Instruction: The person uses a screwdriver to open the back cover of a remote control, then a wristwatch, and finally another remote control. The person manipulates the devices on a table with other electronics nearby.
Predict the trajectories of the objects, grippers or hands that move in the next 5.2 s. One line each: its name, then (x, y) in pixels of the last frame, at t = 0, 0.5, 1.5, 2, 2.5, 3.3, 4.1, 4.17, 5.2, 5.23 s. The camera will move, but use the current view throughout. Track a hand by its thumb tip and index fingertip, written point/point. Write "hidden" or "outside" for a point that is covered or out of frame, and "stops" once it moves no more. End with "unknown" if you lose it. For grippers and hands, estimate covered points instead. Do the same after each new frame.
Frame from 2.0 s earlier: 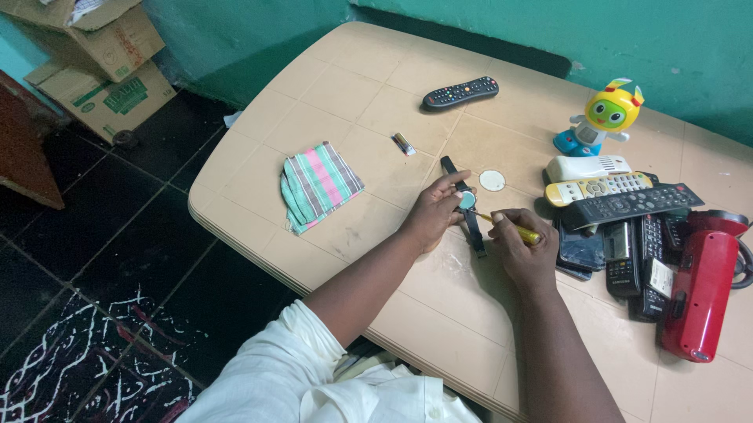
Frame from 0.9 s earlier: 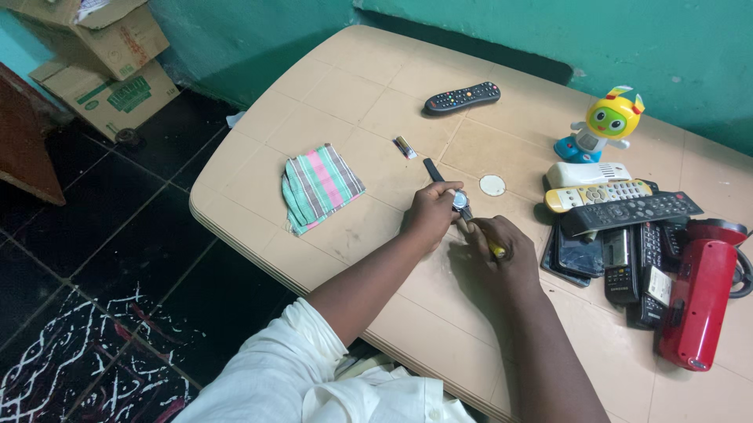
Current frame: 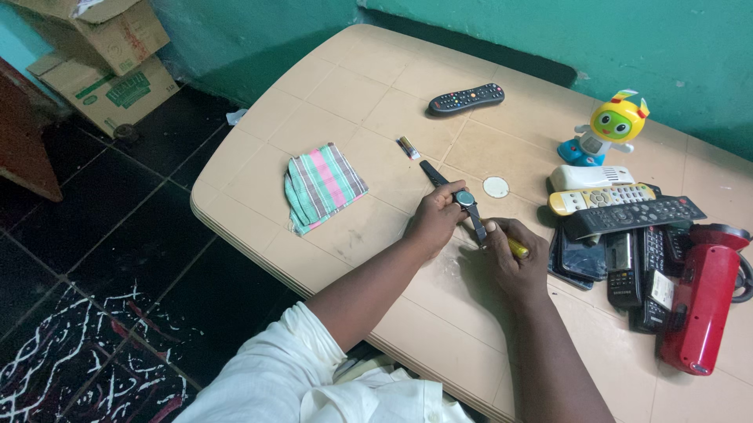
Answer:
black wristwatch: (465, 199) (471, 199) (479, 206) (486, 218) (484, 218) (474, 202) (474, 205) (474, 205) (482, 215) (482, 216)
yellow-handled screwdriver: (508, 241) (520, 240) (531, 235) (540, 235) (538, 235) (523, 234) (533, 235) (533, 236) (539, 235) (540, 235)
left hand: (458, 207)/(464, 186) (468, 208)/(470, 186) (475, 210)/(481, 191) (481, 222)/(492, 207) (480, 221)/(493, 205) (468, 202)/(476, 190) (463, 202)/(479, 192) (462, 202)/(479, 192) (473, 204)/(489, 203) (473, 204)/(488, 203)
right hand: (490, 225)/(485, 227) (508, 220)/(496, 220) (523, 215)/(508, 224) (534, 212)/(517, 230) (526, 217)/(514, 232) (505, 218)/(496, 223) (528, 221)/(512, 224) stops

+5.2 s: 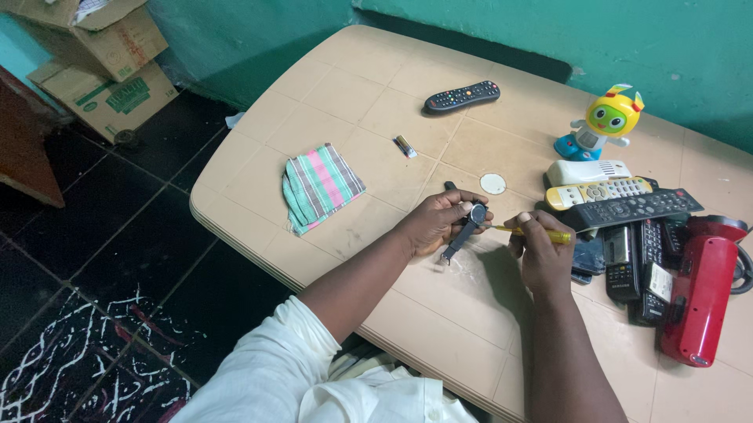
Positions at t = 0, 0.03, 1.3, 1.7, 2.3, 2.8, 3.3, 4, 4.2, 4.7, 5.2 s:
yellow-handled screwdriver: (535, 233) (535, 233) (524, 227) (516, 234) (530, 225) (533, 223) (534, 221) (518, 226) (513, 228) (508, 232) (514, 228)
left hand: (469, 203)/(485, 201) (469, 202)/(484, 201) (473, 211)/(478, 190) (475, 213)/(481, 191) (476, 216)/(481, 193) (475, 218)/(481, 195) (479, 224)/(490, 204) (472, 212)/(481, 198) (477, 212)/(479, 203) (478, 222)/(473, 208) (481, 228)/(471, 207)
right hand: (525, 216)/(508, 225) (523, 216)/(507, 225) (505, 215)/(510, 211) (499, 228)/(501, 222) (512, 212)/(510, 216) (514, 211)/(511, 216) (502, 212)/(498, 215) (498, 213)/(495, 210) (493, 219)/(487, 213) (487, 219)/(482, 216) (491, 216)/(482, 217)

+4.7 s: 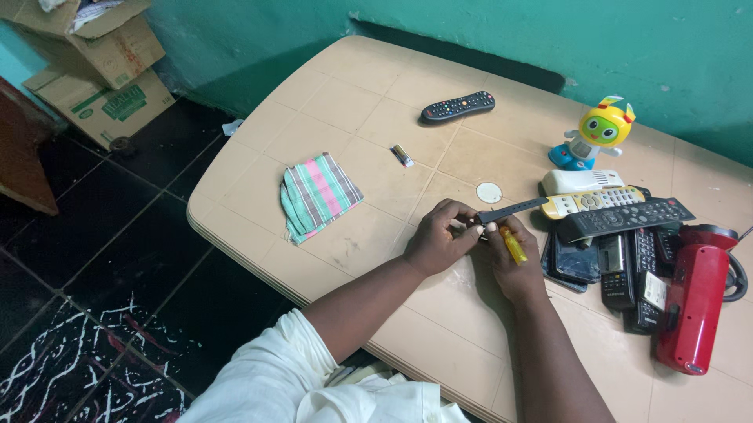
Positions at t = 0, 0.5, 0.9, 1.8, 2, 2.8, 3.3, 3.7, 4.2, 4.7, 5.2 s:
black wristwatch: (478, 221) (477, 225) (484, 226) (482, 228) (483, 228) (480, 227) (480, 227) (479, 227) (480, 226) (488, 231) (488, 233)
left hand: (478, 230)/(473, 216) (481, 235)/(471, 214) (483, 240)/(480, 225) (482, 244)/(481, 223) (487, 244)/(477, 233) (481, 240)/(471, 221) (482, 241)/(471, 225) (481, 241)/(471, 224) (483, 232)/(467, 221) (478, 229)/(484, 226) (478, 233)/(485, 225)
right hand: (487, 227)/(482, 223) (491, 224)/(482, 224) (501, 221)/(492, 222) (492, 221)/(483, 226) (493, 219)/(488, 224) (493, 219)/(488, 221) (495, 221)/(489, 225) (492, 221)/(487, 225) (496, 218)/(490, 222) stops

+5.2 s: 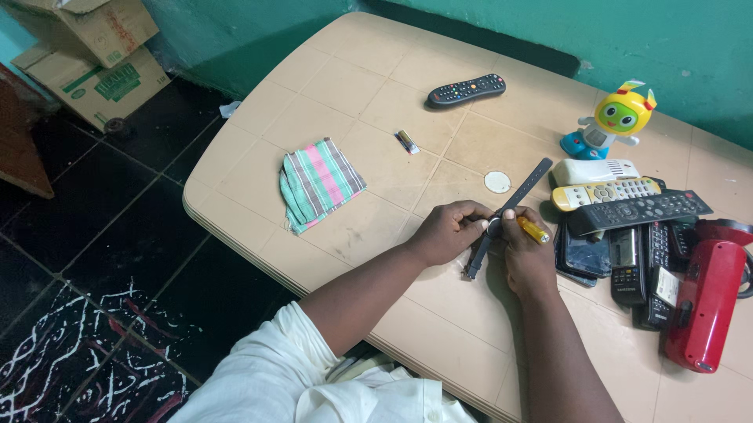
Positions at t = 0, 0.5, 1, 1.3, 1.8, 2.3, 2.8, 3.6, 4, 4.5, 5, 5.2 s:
yellow-handled screwdriver: (528, 227) (527, 227) (526, 228) (526, 228) (524, 227) (522, 227) (523, 227) (540, 230) (556, 243) (536, 243) (547, 238) (561, 235)
right hand: (507, 211)/(501, 215) (505, 212)/(499, 219) (503, 211)/(498, 218) (503, 212)/(499, 218) (500, 212)/(495, 217) (498, 211)/(493, 218) (499, 211)/(494, 217) (532, 209)/(515, 209) (530, 224)/(516, 222) (511, 226)/(502, 224) (515, 232)/(504, 234) (534, 220)/(529, 217)

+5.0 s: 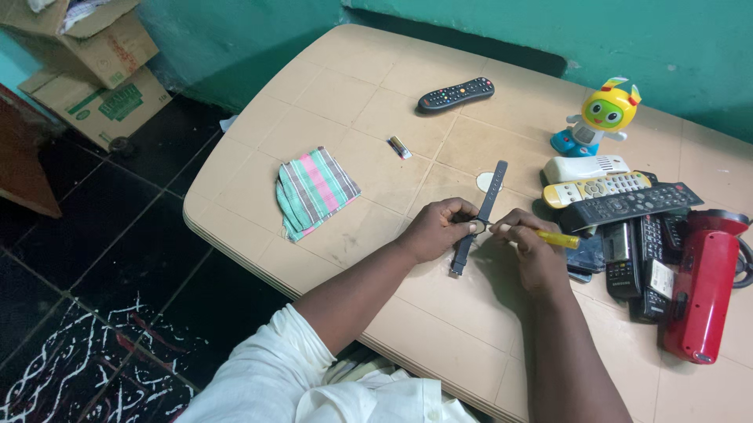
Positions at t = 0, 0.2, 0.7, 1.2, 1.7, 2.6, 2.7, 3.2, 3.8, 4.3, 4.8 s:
black wristwatch: (476, 226) (478, 219) (466, 213) (462, 218) (452, 217) (477, 220) stops
yellow-handled screwdriver: (539, 235) (553, 231) (501, 239) (510, 234) (504, 234) (530, 232) (530, 232) (510, 233) stops
left hand: (476, 226)/(482, 216) (475, 221)/(479, 209) (461, 203)/(472, 202) (460, 208)/(479, 203) (454, 206)/(477, 197) (475, 221)/(489, 216) (476, 221)/(486, 214) (477, 222)/(473, 213) (480, 221)/(471, 215) (480, 222)/(470, 217) (482, 222)/(471, 222)
right hand: (508, 231)/(497, 233) (525, 218)/(520, 215) (472, 228)/(480, 213) (485, 220)/(491, 210) (485, 221)/(485, 208) (510, 209)/(509, 215) (510, 211)/(510, 216) (486, 218)/(487, 213) stops

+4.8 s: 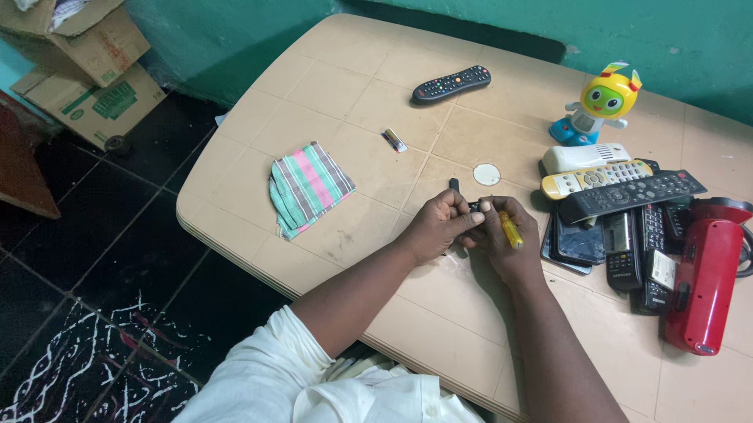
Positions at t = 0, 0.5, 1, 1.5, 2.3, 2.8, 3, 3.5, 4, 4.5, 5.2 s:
black wristwatch: (475, 207) (474, 210) (473, 210) (463, 198) (464, 202) (465, 199) (464, 196) (465, 192) (467, 192) stops
yellow-handled screwdriver: (507, 224) (506, 226) (507, 227) (548, 233) (520, 224) (519, 228) (525, 226) (516, 230) (522, 232) stops
left hand: (479, 214)/(468, 214) (482, 217)/(465, 217) (480, 214)/(471, 211) (469, 210)/(458, 201) (473, 215)/(466, 178) (468, 211)/(465, 183) (469, 206)/(466, 180) (470, 202)/(469, 177) (471, 206)/(472, 177) stops
right hand: (483, 206)/(482, 207) (482, 207)/(479, 209) (482, 208)/(481, 207) (544, 200)/(510, 199) (497, 204)/(490, 200) (492, 215)/(493, 204) (500, 212)/(499, 204) (491, 210)/(491, 204) (494, 214)/(493, 210) stops

